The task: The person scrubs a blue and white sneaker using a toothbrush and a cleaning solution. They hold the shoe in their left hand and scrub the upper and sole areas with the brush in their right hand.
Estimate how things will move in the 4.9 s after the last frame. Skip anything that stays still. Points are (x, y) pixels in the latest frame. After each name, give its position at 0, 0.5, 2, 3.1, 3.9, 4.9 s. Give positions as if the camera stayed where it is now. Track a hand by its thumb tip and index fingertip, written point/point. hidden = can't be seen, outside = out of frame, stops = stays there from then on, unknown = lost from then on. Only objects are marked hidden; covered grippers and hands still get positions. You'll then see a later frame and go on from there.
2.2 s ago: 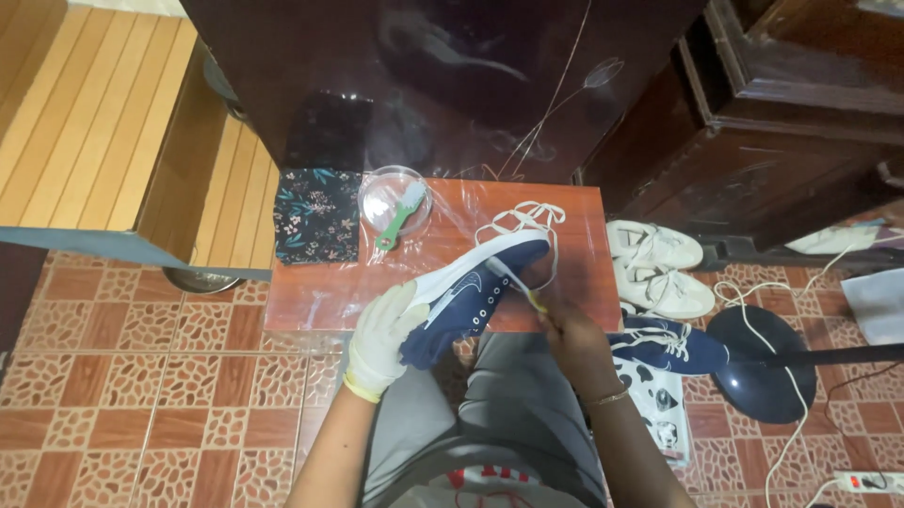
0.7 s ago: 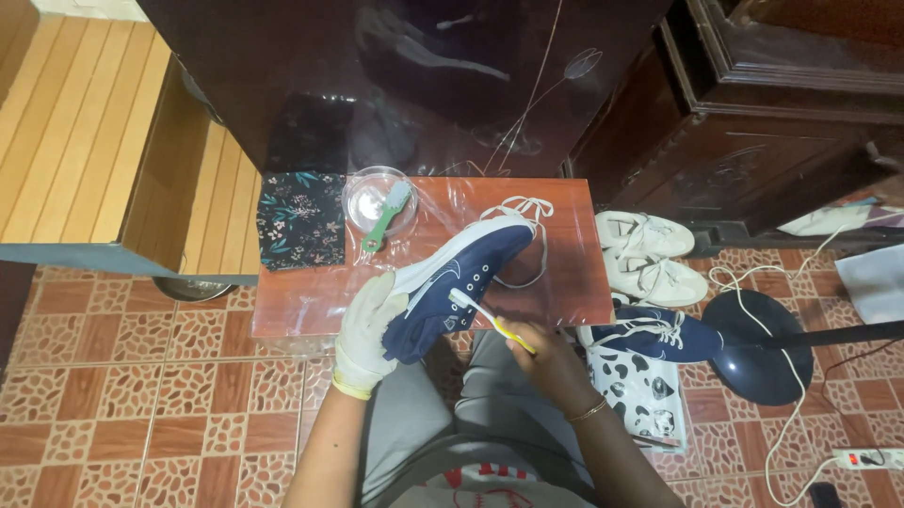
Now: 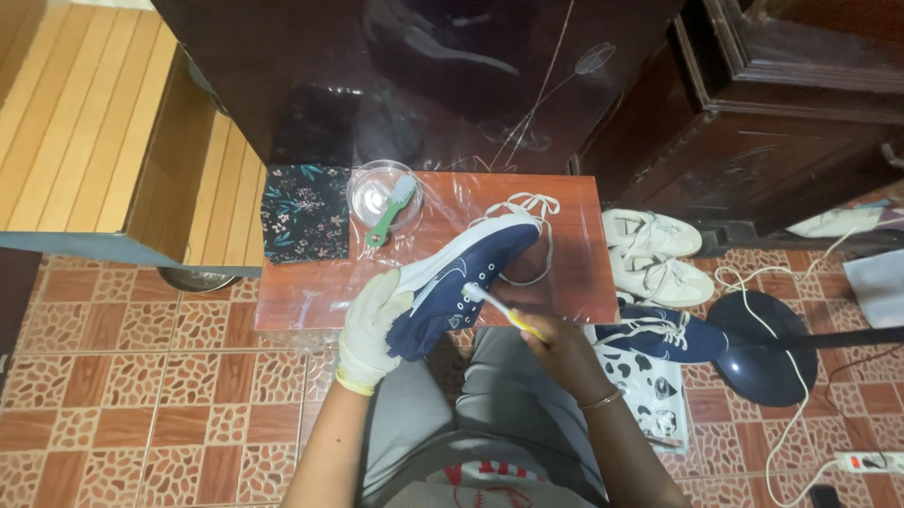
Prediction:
yellow and white toothbrush: (508, 313) (509, 315) (484, 306) (510, 312) (505, 301) (552, 263)
left hand: (419, 320)/(426, 295) (422, 323)/(426, 296) (438, 376)/(399, 297) (437, 355)/(387, 285) (437, 350)/(398, 287) (437, 350)/(398, 287)
right hand: (519, 332)/(511, 315) (516, 336)/(509, 317) (499, 324)/(493, 305) (528, 338)/(524, 314) (512, 315)/(520, 298) (567, 294)/(559, 271)

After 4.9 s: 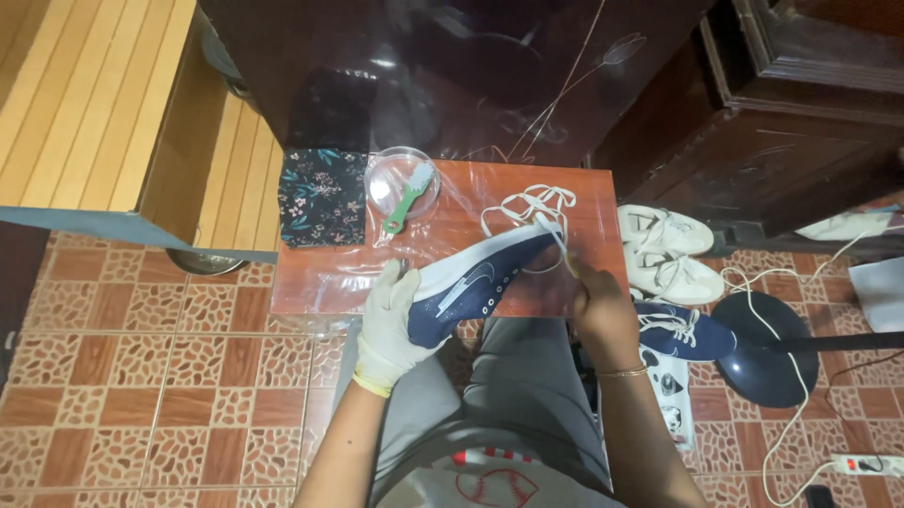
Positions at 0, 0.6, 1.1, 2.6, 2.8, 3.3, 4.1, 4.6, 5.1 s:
navy blue sneaker with white sole, unlaced: (473, 282) (475, 281) (476, 282) (478, 291) (474, 300) (481, 297) (490, 301) (486, 297) (481, 291)
yellow and white toothbrush: (566, 254) (557, 272) (474, 312) (493, 317) (467, 344) (475, 351) (497, 338) (522, 307) (557, 280)
left hand: (450, 337)/(414, 272) (448, 338)/(412, 273) (455, 324)/(401, 258) (470, 339)/(403, 250) (473, 354)/(396, 256) (481, 356)/(399, 249) (486, 349)/(418, 264) (464, 342)/(414, 277) (457, 351)/(420, 276)
right hand: (581, 285)/(573, 262) (562, 297)/(563, 276) (493, 340)/(482, 320) (519, 344)/(498, 316) (508, 369)/(483, 351) (513, 373)/(488, 355) (535, 359)/(509, 340) (547, 333)/(529, 306) (570, 307)/(563, 281)

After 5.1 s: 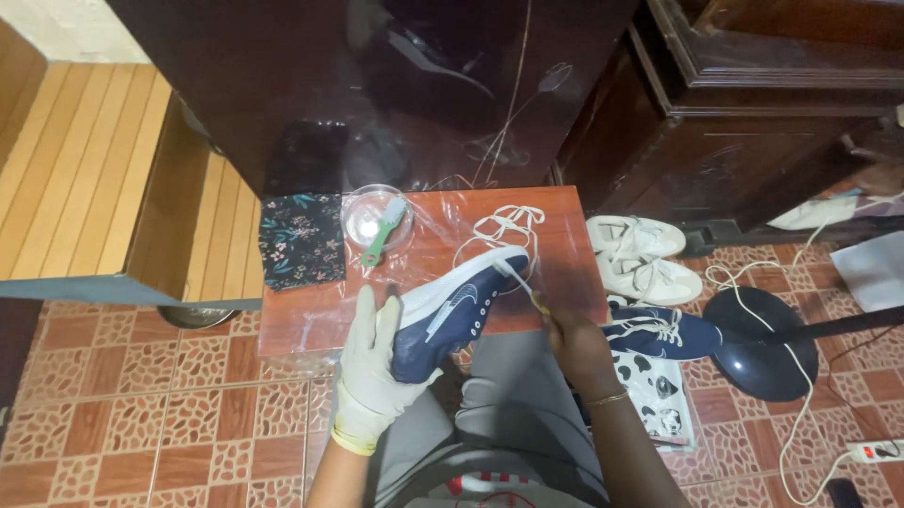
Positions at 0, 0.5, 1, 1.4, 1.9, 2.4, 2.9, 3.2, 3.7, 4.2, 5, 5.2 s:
navy blue sneaker with white sole, unlaced: (453, 310) (449, 310) (454, 307) (432, 304) (416, 318) (413, 320) (407, 318) (408, 313) stops
yellow and white toothbrush: (531, 294) (525, 278) (527, 278) (527, 299) (473, 331) (402, 224) (398, 217) (449, 247) (419, 358) (426, 348) (463, 310) (459, 309)
left hand: (437, 373)/(392, 302) (431, 387)/(391, 314) (413, 345)/(437, 323) (407, 379)/(381, 337) (381, 359)/(373, 333) (393, 348)/(378, 336) (382, 344)/(372, 336) (376, 343)/(371, 339) (370, 331)/(365, 329) (372, 334)/(366, 332) (375, 338)/(366, 336) (372, 331)/(365, 333)
right hand: (546, 318)/(537, 294) (542, 303)/(529, 275) (530, 302)/(526, 273) (533, 327)/(532, 300) (493, 356)/(480, 329) (425, 237)/(413, 224) (417, 223)/(409, 217) (460, 270)/(453, 260) (441, 372)/(421, 362) (441, 369)/(422, 353) (467, 326)/(460, 311) (471, 333)/(454, 312)

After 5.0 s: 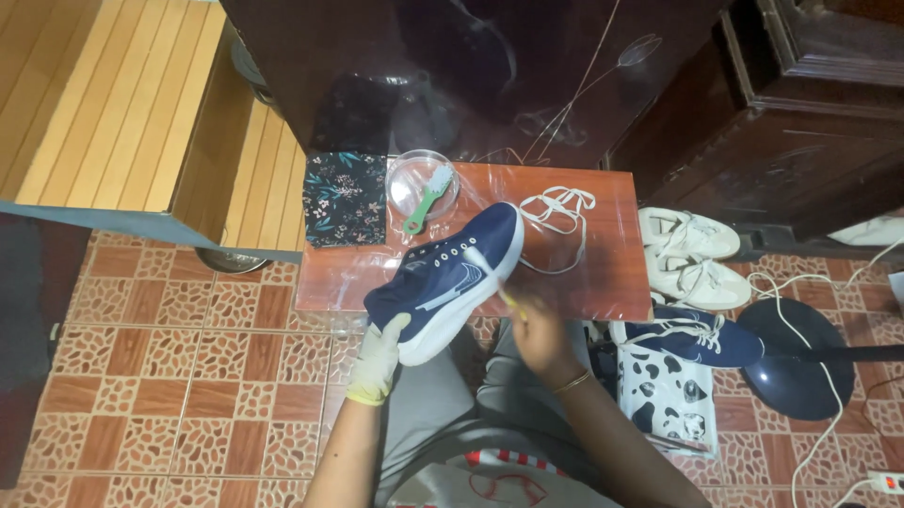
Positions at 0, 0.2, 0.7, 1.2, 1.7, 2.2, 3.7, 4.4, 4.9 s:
navy blue sneaker with white sole, unlaced: (448, 284) (447, 282) (451, 283) (440, 278) (442, 280) (442, 278) (460, 265) (464, 266) (465, 271)
yellow and white toothbrush: (500, 289) (497, 287) (532, 274) (508, 274) (513, 280) (514, 282) (528, 281) (539, 249) (541, 253)
left hand: (407, 305)/(398, 302) (406, 298)/(397, 299) (413, 313)/(408, 308) (398, 303)/(395, 297) (399, 306)/(393, 302) (401, 306)/(398, 297) (410, 278)/(402, 272) (415, 291)/(404, 281) (415, 297)/(405, 285)
right hand: (503, 305)/(498, 290) (506, 313)/(491, 290) (555, 312)/(528, 268) (518, 291)/(506, 267) (521, 295)/(507, 269) (524, 301)/(510, 274) (539, 307)/(527, 287) (550, 271)/(539, 249) (553, 276)/(542, 256)

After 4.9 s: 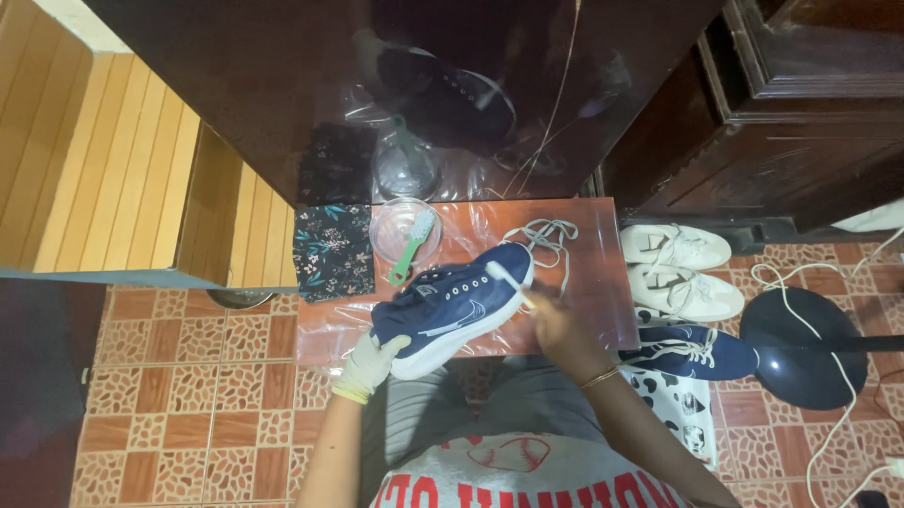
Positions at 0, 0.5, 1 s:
yellow and white toothbrush: (521, 294) (478, 322) (478, 315)
right hand: (534, 316)/(523, 296) (499, 347)/(482, 330) (490, 342)/(474, 316)

